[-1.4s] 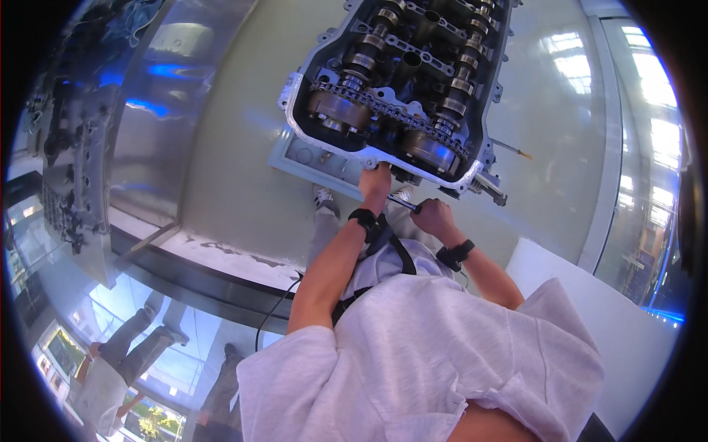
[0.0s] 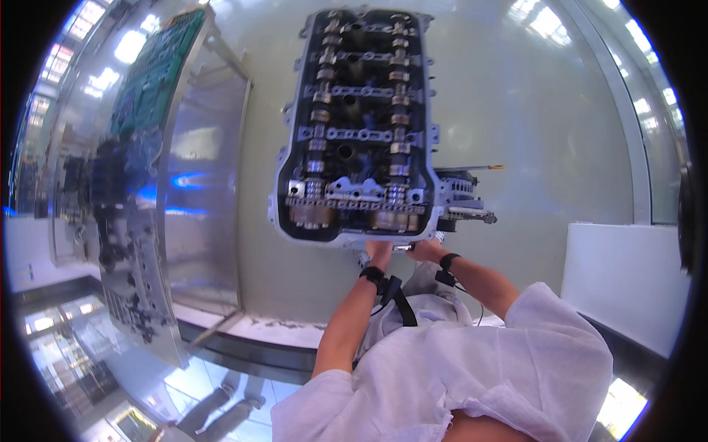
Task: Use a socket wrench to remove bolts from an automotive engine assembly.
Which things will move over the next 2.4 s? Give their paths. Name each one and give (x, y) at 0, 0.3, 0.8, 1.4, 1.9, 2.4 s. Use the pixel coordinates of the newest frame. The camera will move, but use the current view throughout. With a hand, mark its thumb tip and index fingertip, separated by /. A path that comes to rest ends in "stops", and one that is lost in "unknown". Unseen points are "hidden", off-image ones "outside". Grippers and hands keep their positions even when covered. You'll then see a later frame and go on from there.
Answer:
chrome socket wrench with black grip: (403, 248) (409, 251) (403, 246) (406, 277) (406, 303) (416, 330)
left hand: (387, 229)/(382, 230) (386, 222)/(385, 226) (386, 223)/(381, 224) (394, 236)/(400, 239) (395, 258)/(399, 268) (389, 294)/(395, 302)
right hand: (410, 246)/(412, 244) (428, 256)/(435, 256) (416, 246)/(420, 246) (423, 283)/(431, 280) (409, 316)/(416, 304) (420, 342)/(418, 325)

